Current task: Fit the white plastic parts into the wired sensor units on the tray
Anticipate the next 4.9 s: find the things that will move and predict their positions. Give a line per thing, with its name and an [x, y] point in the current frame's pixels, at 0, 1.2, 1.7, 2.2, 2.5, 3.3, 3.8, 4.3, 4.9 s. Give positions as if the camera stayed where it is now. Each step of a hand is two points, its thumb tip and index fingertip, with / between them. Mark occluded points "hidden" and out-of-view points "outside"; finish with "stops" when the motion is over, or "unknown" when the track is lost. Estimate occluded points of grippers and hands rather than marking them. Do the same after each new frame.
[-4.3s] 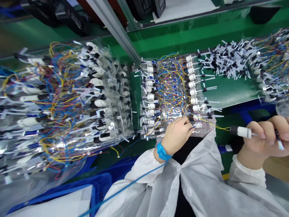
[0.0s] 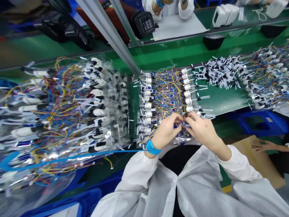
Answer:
white and black wired sensor unit: hidden hidden hidden [234, 121] [227, 117] hidden hidden hidden hidden
left hand: [179, 125]/[182, 121] [183, 126]/[187, 119] [180, 120]/[185, 120] [187, 127]/[187, 124] [181, 118]/[183, 116] [179, 116]/[178, 113] [179, 119]/[182, 117] [181, 125]/[181, 126] [184, 126]/[181, 123]
right hand: [187, 126]/[185, 121] [188, 126]/[190, 122] [204, 133]/[201, 112] [285, 139]/[253, 114] [248, 113]/[251, 116] [190, 137]/[190, 139] [198, 139]/[198, 142] [188, 136]/[188, 134] [186, 114]/[187, 116]

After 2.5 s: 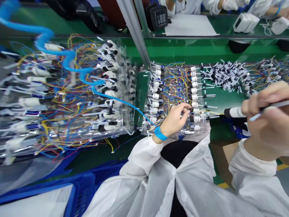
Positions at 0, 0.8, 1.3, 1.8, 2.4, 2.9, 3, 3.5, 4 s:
white and black wired sensor unit: [235, 112] hidden hidden hidden hidden [198, 126] stops
left hand: [189, 111]/[191, 109] [187, 109]/[186, 107] [186, 111]/[189, 110] [187, 118]/[187, 118] [190, 119]/[187, 116] [191, 112]/[188, 110] [191, 113]/[188, 111] [187, 114]/[186, 118] [188, 116]/[189, 111]
right hand: [262, 102]/[265, 104] [195, 129]/[194, 131] [203, 131]/[203, 134] [193, 128]/[193, 126] [195, 107]/[195, 110] [192, 111]/[189, 111] [192, 110]/[189, 111] [192, 107]/[191, 111] [193, 110]/[190, 113]

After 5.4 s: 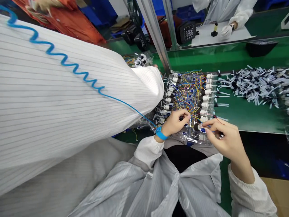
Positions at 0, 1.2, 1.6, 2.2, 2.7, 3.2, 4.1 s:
left hand: [191, 116]/[190, 120] [193, 116]/[191, 117] [189, 113]/[188, 115] [185, 109]/[185, 113] [185, 110]/[185, 110] [171, 93]/[173, 96] [178, 94]/[176, 95]
right hand: [207, 131]/[213, 139] [209, 125]/[206, 125] [208, 116]/[207, 112] [194, 124]/[194, 126] [195, 120]/[194, 121] [207, 106]/[204, 106] [197, 116]/[194, 112]

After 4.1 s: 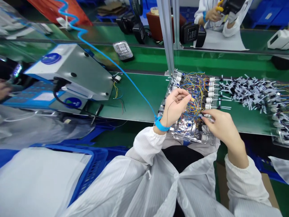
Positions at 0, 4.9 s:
white and black wired sensor unit: [204, 137] [255, 156]
left hand: [192, 95]/[187, 95] [176, 145]/[182, 136]
right hand: [204, 117]/[201, 113] [268, 148]/[273, 148]

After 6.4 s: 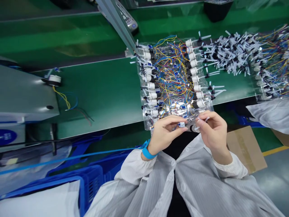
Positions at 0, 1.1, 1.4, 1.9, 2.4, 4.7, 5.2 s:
white and black wired sensor unit: [195, 127] [192, 128] [194, 129] [197, 130] [200, 131] [203, 112] [203, 112]
white and black wired sensor unit: [200, 104] [200, 104] [200, 104] [200, 104] [200, 104] [257, 95] [255, 96]
left hand: [188, 129]/[188, 120] [189, 129]/[187, 124] [189, 131]/[189, 126] [191, 133]/[192, 128] [196, 142]/[197, 134] [185, 94]/[188, 94] [199, 97]/[198, 95]
right hand: [197, 121]/[199, 119] [189, 125]/[192, 125] [190, 128]/[192, 131] [193, 129]/[198, 132] [196, 139]/[202, 141] outside outside

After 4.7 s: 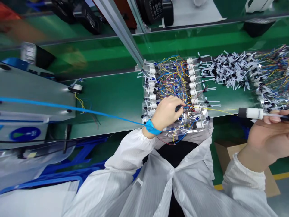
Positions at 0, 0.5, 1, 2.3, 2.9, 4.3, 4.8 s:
white and black wired sensor unit: [251, 113] [247, 114] [247, 113] [234, 119] [227, 120] [237, 88] [268, 74]
left hand: [182, 107]/[185, 107] [193, 111]/[193, 108] [192, 111]/[190, 111] [188, 109]/[186, 110] [188, 103]/[187, 104] [177, 36]/[176, 45] unknown
right hand: outside outside outside [273, 120]/[278, 116] [262, 120]/[265, 118] outside outside

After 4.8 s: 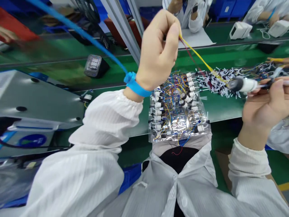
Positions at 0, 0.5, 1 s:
white and black wired sensor unit: [244, 85] [250, 93] [186, 101]
left hand: [180, 16]/[175, 39] [180, 102]/[180, 96] [173, 110]/[175, 106]
right hand: [280, 80]/[283, 83] outside [185, 114]/[188, 107]

